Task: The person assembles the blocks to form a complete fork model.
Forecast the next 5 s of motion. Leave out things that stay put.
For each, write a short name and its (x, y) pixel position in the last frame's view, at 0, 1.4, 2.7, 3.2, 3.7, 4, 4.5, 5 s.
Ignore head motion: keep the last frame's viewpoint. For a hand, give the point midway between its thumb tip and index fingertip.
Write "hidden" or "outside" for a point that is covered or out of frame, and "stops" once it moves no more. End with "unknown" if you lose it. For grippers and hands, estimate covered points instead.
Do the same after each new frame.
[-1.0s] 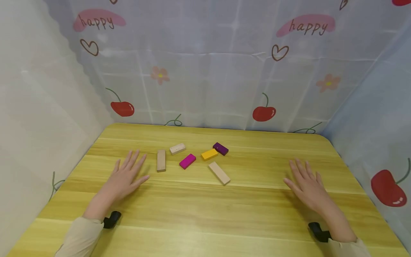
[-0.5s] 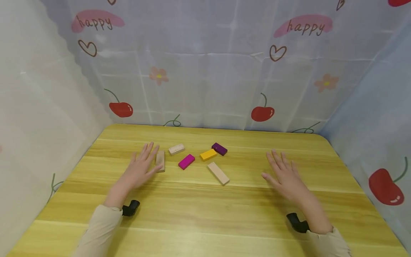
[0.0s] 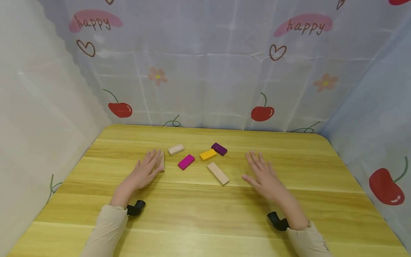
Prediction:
right hand: (246, 165) (224, 176) (231, 168) (228, 168) (224, 168) (220, 171) stops

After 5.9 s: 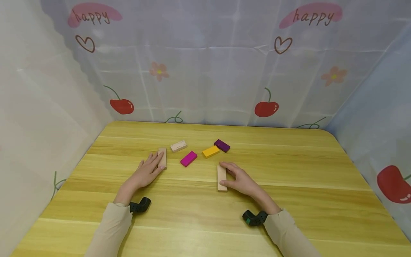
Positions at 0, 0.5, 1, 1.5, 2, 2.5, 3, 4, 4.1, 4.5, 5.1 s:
long plain wooden block: (162, 158) (162, 158) (163, 156) (158, 154) (161, 147) (214, 154) (220, 160) stops
left hand: (165, 159) (166, 159) (165, 158) (151, 158) (155, 151) (207, 155) (215, 159) (216, 162) (216, 162) (216, 162) (194, 144)

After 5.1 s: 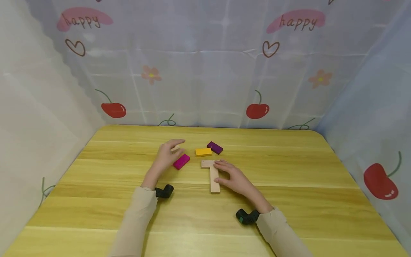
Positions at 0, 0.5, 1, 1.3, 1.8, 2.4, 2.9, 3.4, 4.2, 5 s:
short plain wooden block: (172, 149) (172, 149) (172, 148) (170, 147) (168, 148) (180, 160) (205, 199) (210, 203) (212, 203) (214, 203)
left hand: (187, 146) (168, 148) (169, 150) (168, 148) (163, 145) (177, 155) (204, 189) (210, 194) (210, 191) (216, 200)

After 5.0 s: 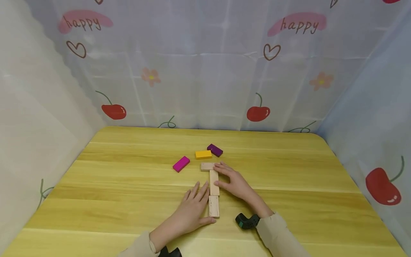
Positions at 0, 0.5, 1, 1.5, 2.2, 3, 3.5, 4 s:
purple block: (215, 150) (215, 150) (215, 150) (215, 150) (215, 150) (216, 150) (222, 147) (228, 151)
right hand: (215, 174) (215, 174) (215, 174) (217, 173) (223, 150) (221, 152) (227, 150) (235, 150)

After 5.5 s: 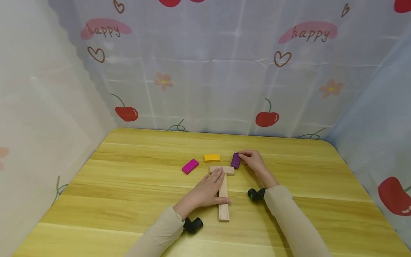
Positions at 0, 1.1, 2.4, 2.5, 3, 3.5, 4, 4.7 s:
yellow block: (212, 158) (212, 158) (215, 157) (215, 157) (214, 157) (214, 153) (219, 152) (222, 158)
right hand: (240, 154) (236, 172) (226, 191) unknown

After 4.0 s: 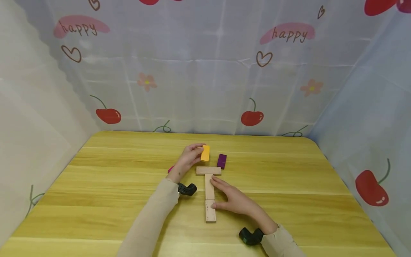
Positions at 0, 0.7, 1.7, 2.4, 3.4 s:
magenta block: (170, 169) (170, 169) hidden (180, 166) (194, 158)
left hand: (206, 146) (210, 154) (198, 155) (188, 163) (196, 149)

